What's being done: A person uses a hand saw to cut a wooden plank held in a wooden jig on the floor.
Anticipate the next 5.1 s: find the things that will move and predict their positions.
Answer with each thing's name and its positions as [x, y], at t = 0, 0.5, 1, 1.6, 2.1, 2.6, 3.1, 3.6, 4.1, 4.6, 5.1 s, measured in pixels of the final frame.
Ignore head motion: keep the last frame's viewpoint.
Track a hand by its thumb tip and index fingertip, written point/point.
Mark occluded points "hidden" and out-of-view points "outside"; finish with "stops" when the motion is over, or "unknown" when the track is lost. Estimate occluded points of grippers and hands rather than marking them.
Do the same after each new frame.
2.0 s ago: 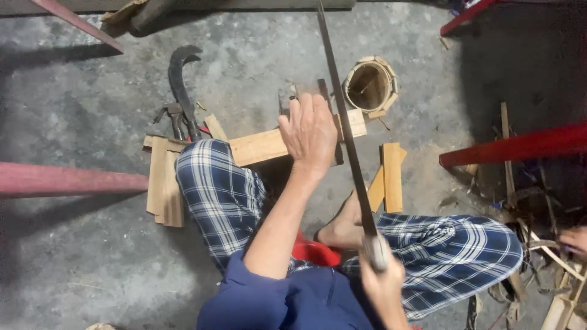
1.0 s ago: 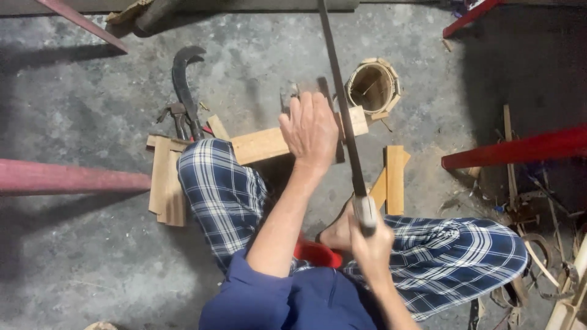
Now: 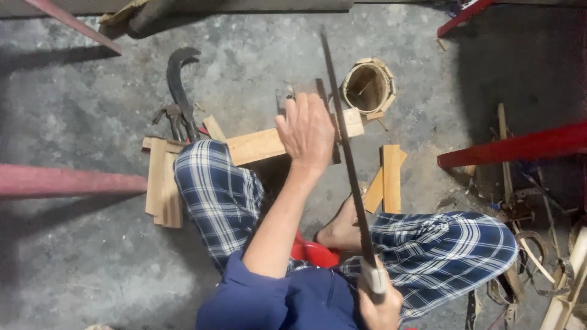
hand saw with grey handle: [351, 170] [351, 153] [340, 118] [345, 140] [347, 160] [351, 154] [342, 164] [342, 162] [343, 166] [342, 164] [349, 163]
right hand: [362, 271]/[377, 249] [361, 258]/[373, 238] [353, 230]/[364, 209] [354, 248]/[364, 230] [360, 266]/[372, 242] [358, 259]/[368, 237] [356, 272]/[366, 248] [357, 268]/[368, 247] [354, 265]/[364, 246] [350, 266]/[361, 238] [352, 267]/[363, 236]

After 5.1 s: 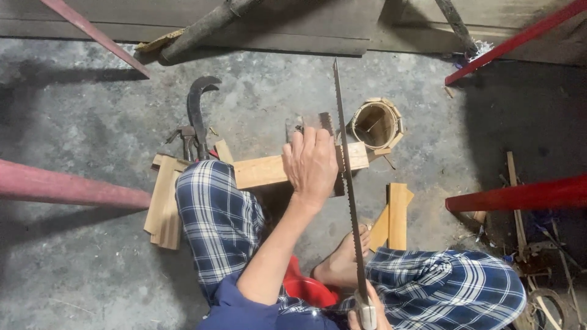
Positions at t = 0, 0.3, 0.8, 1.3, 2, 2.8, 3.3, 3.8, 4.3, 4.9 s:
hand saw with grey handle: [351, 197] [352, 198] [353, 200] [359, 203] [348, 162] [348, 152] [343, 134] [351, 169] [353, 202] [341, 128]
left hand: [330, 137]/[325, 147] [331, 137]/[326, 144] [320, 138]/[326, 148] [323, 137]/[326, 146] [319, 139]/[327, 146] [321, 133]/[329, 143] [321, 137]/[330, 145] stops
right hand: [349, 310]/[363, 275] [353, 310]/[367, 280] [356, 309]/[367, 279] [367, 318]/[381, 289] [358, 273]/[366, 253] [354, 263]/[364, 244] [353, 252]/[364, 234] [357, 282]/[369, 258] [364, 303]/[374, 282] [352, 247]/[359, 226]

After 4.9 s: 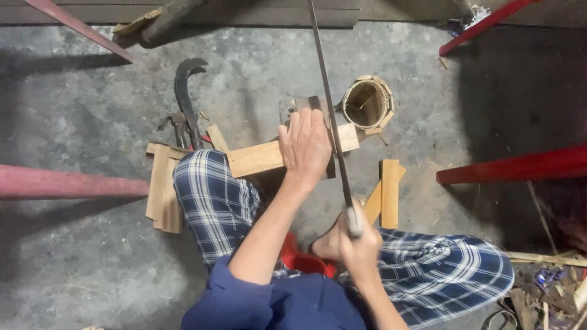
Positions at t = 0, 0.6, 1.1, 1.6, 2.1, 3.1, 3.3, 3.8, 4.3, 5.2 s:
hand saw with grey handle: [331, 110] [337, 149] [341, 172] [340, 158] [337, 156] [336, 158] [337, 158] [339, 162] [345, 165] [331, 120]
left hand: [309, 123]/[318, 131] [309, 121]/[317, 130] [310, 120]/[318, 128] [305, 118]/[317, 126] [294, 100]/[297, 96] [298, 114]/[301, 113] [316, 119]/[313, 125] [304, 118]/[313, 126] stops
right hand: [345, 225]/[351, 205] [344, 257]/[354, 236] [345, 269]/[358, 248] [339, 261]/[350, 242] [339, 264]/[350, 244] [343, 263]/[354, 242] [345, 264]/[358, 243] [350, 267]/[361, 243] [355, 264]/[364, 242] [341, 227]/[352, 207]

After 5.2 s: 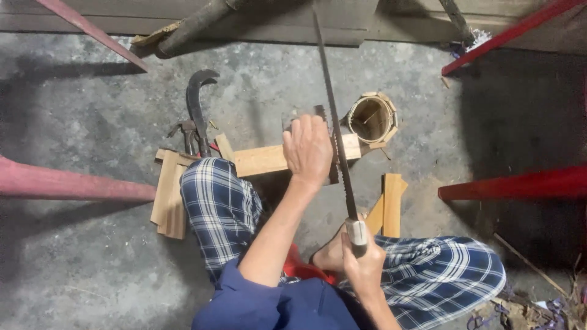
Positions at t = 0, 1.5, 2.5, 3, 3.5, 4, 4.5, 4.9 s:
hand saw with grey handle: [338, 133] [337, 115] [343, 162] [346, 181] [341, 152] [337, 119] [335, 122] [336, 111]
right hand: [344, 237]/[355, 218] [339, 226]/[349, 215] [346, 270]/[359, 248] [351, 277]/[364, 256] [347, 254]/[359, 231] [343, 227]/[353, 212] [344, 229]/[352, 211] [342, 226]/[354, 207]

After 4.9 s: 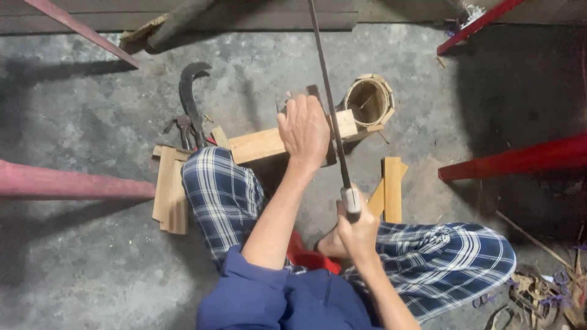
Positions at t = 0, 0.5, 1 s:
hand saw with grey handle: [330, 99] [335, 124] [338, 158]
right hand: [341, 214]/[352, 194] [344, 231]/[354, 207] [352, 260]/[359, 235]

